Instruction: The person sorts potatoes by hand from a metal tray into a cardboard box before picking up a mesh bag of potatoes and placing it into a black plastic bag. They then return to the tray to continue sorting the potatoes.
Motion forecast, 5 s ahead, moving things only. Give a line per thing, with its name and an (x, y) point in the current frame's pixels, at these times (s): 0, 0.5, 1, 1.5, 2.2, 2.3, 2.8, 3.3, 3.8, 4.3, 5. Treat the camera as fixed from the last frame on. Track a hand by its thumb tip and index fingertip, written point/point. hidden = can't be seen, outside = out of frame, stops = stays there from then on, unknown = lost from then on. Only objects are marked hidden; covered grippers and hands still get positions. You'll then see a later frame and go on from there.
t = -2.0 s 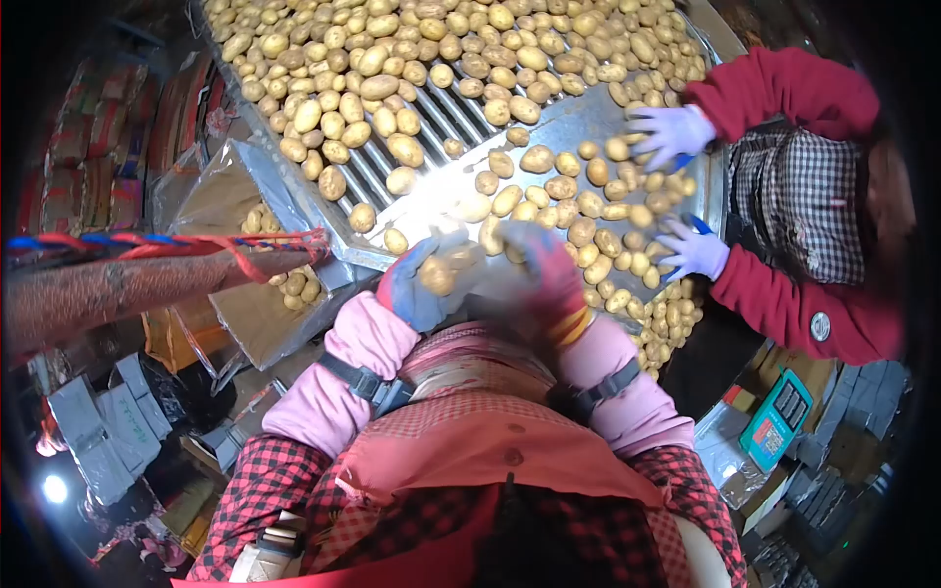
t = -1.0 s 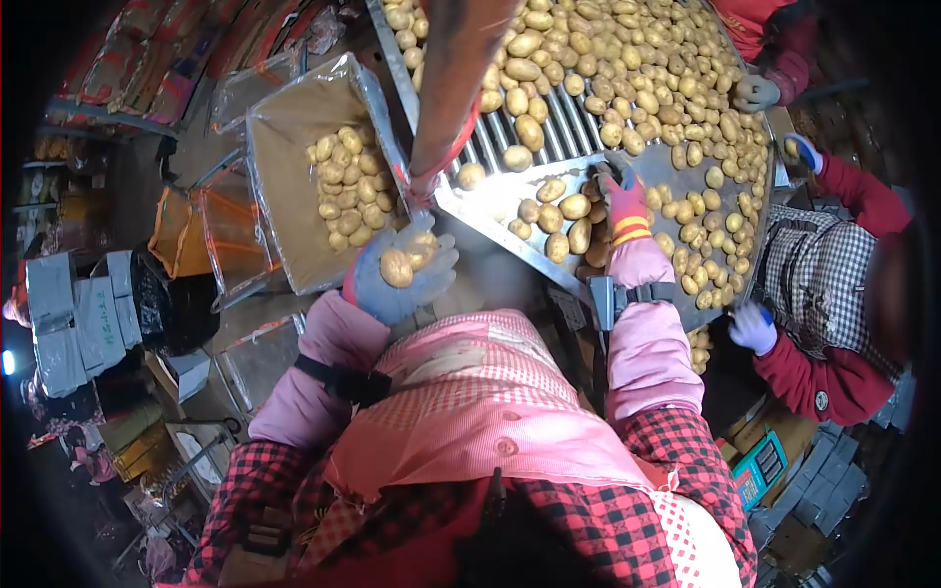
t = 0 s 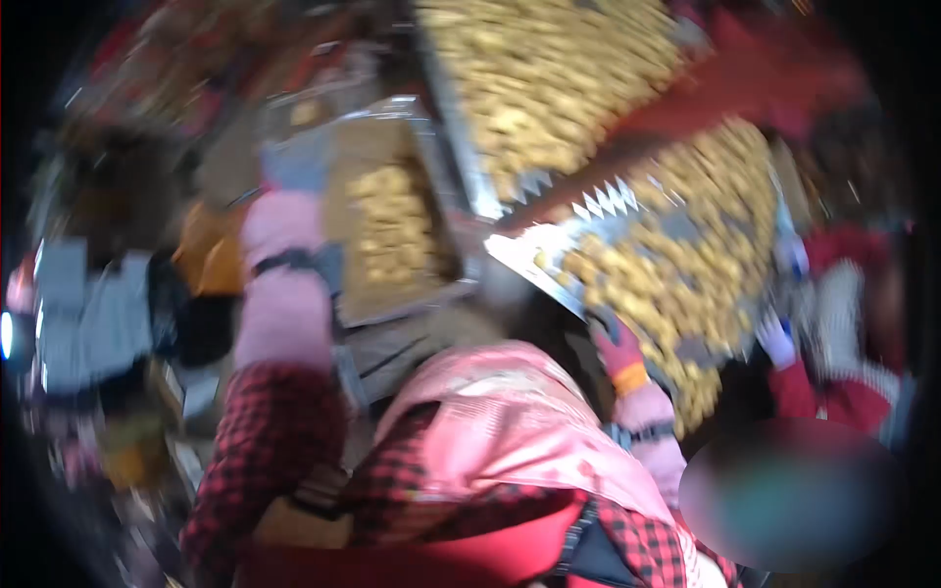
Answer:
pale oval potato: hidden hidden hidden hidden hidden hidden hidden hidden (675, 185) (491, 294) hidden
left hand: (309, 152)/(317, 134) (578, 278)/(585, 243) (609, 163)/(589, 131) (566, 227)/(565, 186) (561, 216)/(553, 180) (562, 217)/(554, 181) (562, 223)/(558, 187) (558, 218)/(555, 189) (581, 216)/(574, 187) (496, 266)/(514, 280) (610, 323)/(626, 299)
right hand: (599, 333)/(601, 314) (618, 307)/(635, 276) (668, 356)/(682, 342) (683, 273)/(702, 260) (609, 97)/(618, 76) (610, 122)/(615, 95) (640, 236)/(648, 205) (671, 146)/(682, 140) (670, 190)/(659, 177) (672, 272)/(699, 255) (643, 312)/(652, 291)

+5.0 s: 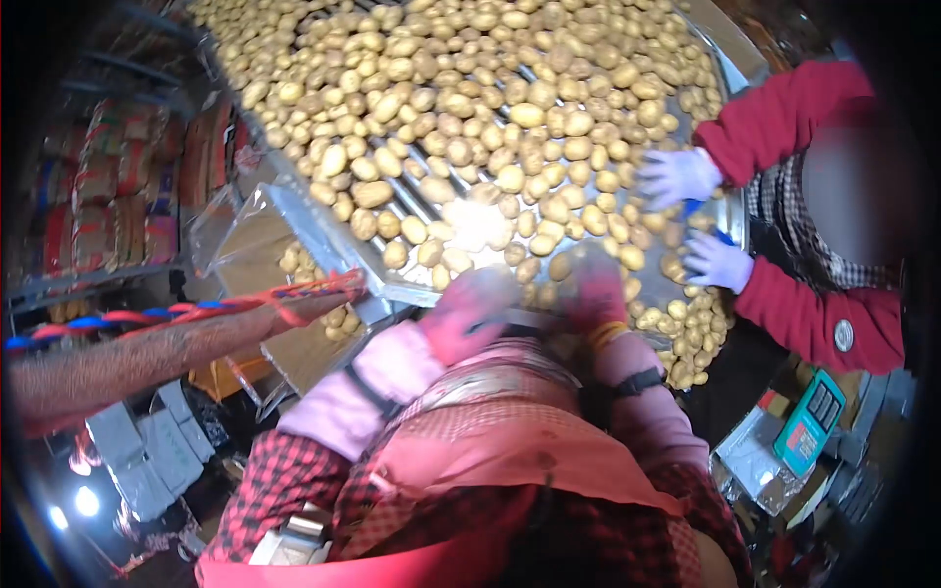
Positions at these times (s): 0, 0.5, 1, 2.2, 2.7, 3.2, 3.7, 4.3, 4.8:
handful of potatoes: hidden hidden hidden hidden hidden (542, 212) (485, 240) (428, 280) (302, 380)
left hand: (498, 326)/(510, 292) (451, 231)/(427, 192) (446, 238)/(429, 202) (319, 329)/(350, 306) (379, 317)/(413, 321) (532, 193)/(553, 196) (491, 219)/(504, 206) (400, 253)/(430, 230) (275, 370)/(288, 350)
right hand: (560, 282)/(564, 252) (609, 217)/(634, 191) (517, 112)/(526, 74) (561, 335)/(573, 302) (579, 249)/(589, 220) (596, 173)/(597, 158) (561, 111)/(581, 101) (510, 217)/(510, 198) (507, 334)/(509, 318)

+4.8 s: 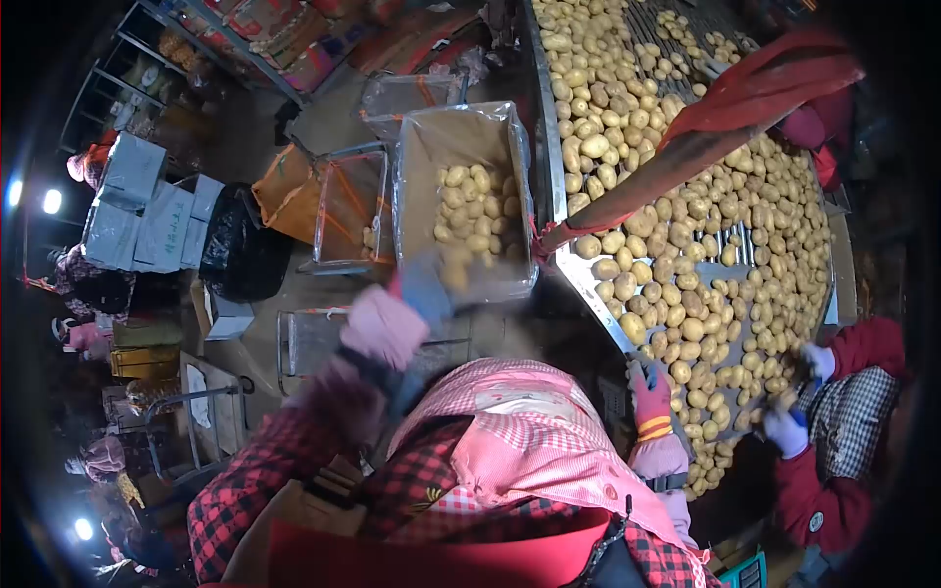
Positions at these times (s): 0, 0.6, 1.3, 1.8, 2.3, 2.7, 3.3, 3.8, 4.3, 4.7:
long yellow potato: (634, 328) (634, 328) (634, 328) (634, 328) (634, 328) (684, 343) (471, 265) hidden hidden hidden
left hand: (444, 241)/(462, 237) (570, 271)/(581, 274) (732, 295)/(740, 276) (633, 303)/(652, 276) (635, 337)/(658, 319) (690, 326)/(703, 343) (474, 268)/(485, 253) (460, 220)/(464, 209) (502, 340)/(510, 344) (428, 444)/(437, 447)
right hand: (632, 366)/(633, 357) (663, 376)/(681, 362) (668, 452)/(683, 434) (677, 443)/(693, 430) (698, 408)/(719, 391) (733, 368)/(722, 350) (654, 358)/(633, 353) (652, 368)/(635, 363) (640, 348)/(636, 330) (562, 364)/(554, 345)

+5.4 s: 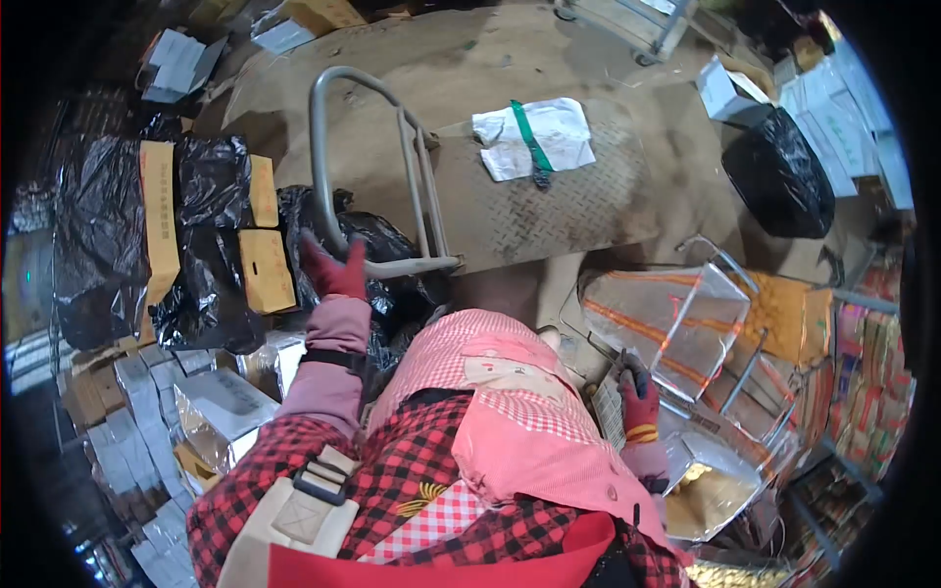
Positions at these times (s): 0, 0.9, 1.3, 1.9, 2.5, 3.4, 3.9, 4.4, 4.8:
metal platform trolley: (500, 191) (459, 135) (480, 104) stops
orange mesh potato bag on a metal stand: (787, 316) (787, 316) (787, 316) (787, 316) (787, 316) (794, 311) (803, 286) (824, 311) (832, 328)
left hand: (357, 237)/(311, 227) (261, 124)/(247, 131) (422, 154)/(419, 162) (696, 142)/(693, 142) (820, 202)/(819, 210) (820, 353)/(812, 361) (836, 318)/(828, 322) (849, 341)/(847, 337) (853, 342)/(853, 337)
right hand: (623, 378)/(627, 360) (595, 283)/(604, 276) (656, 308)/(666, 301) (713, 306)/(717, 314) (752, 247)/(748, 258) (810, 291)/(810, 287) (816, 252)/(816, 251) (841, 283)/(844, 280) (845, 322)/(847, 317)

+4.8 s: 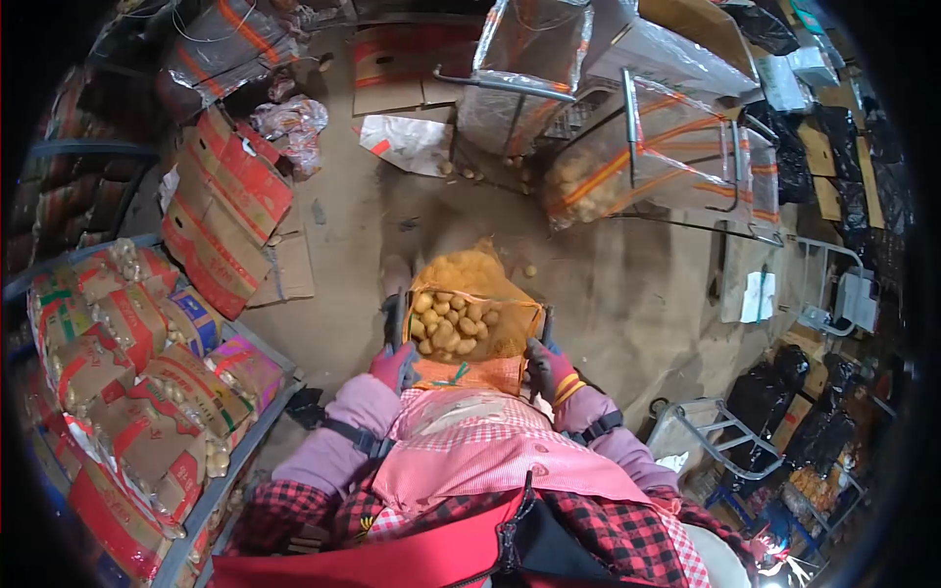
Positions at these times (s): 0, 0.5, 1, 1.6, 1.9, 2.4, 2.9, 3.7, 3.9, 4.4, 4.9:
orange mesh potato bag on a metal stand: (470, 316) (470, 279) (513, 220) (541, 210) (541, 209) (536, 202) (515, 205) stops
dirt-spotted yellow potatoes: hidden hidden hidden hidden hidden hidden (275, 242) (275, 242) (259, 234) (189, 198) (191, 274)
left hand: (412, 340)/(412, 350) (403, 292)/(406, 305) (460, 196)/(460, 207) (492, 174)/(493, 185) (497, 178)/(490, 191) (388, 226)/(390, 213) (251, 367)/(256, 369) (237, 331)/(247, 327) (229, 325)/(237, 320) (172, 246)/(160, 225) (157, 296)/(124, 259)
right hand: (532, 337)/(531, 348) (544, 278)/(545, 289) (587, 195)/(587, 204) (604, 191)/(603, 194) (613, 200)/(617, 203) (587, 193)/(613, 180) (449, 223)/(451, 175) (288, 248)/(285, 235) (279, 253)/(281, 244) (175, 193)/(176, 202) (160, 301)/(175, 254)

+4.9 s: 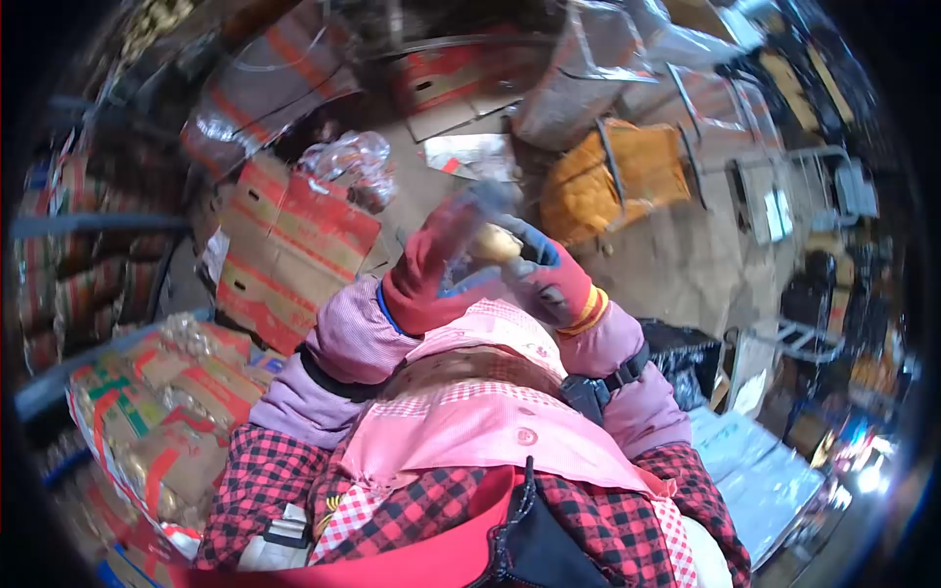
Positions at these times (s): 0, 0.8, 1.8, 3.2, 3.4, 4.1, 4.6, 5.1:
dirt-spotted yellow potatoes: (496, 244) (748, 317) hidden hidden hidden hidden hidden hidden
left hand: (486, 265)/(501, 195) (768, 348)/(781, 315) (738, 232)/(734, 214) unknown
right hand: (516, 261)/(484, 219) (760, 345)/(766, 320) (766, 325)/(762, 315) (883, 198)/(887, 195) unknown

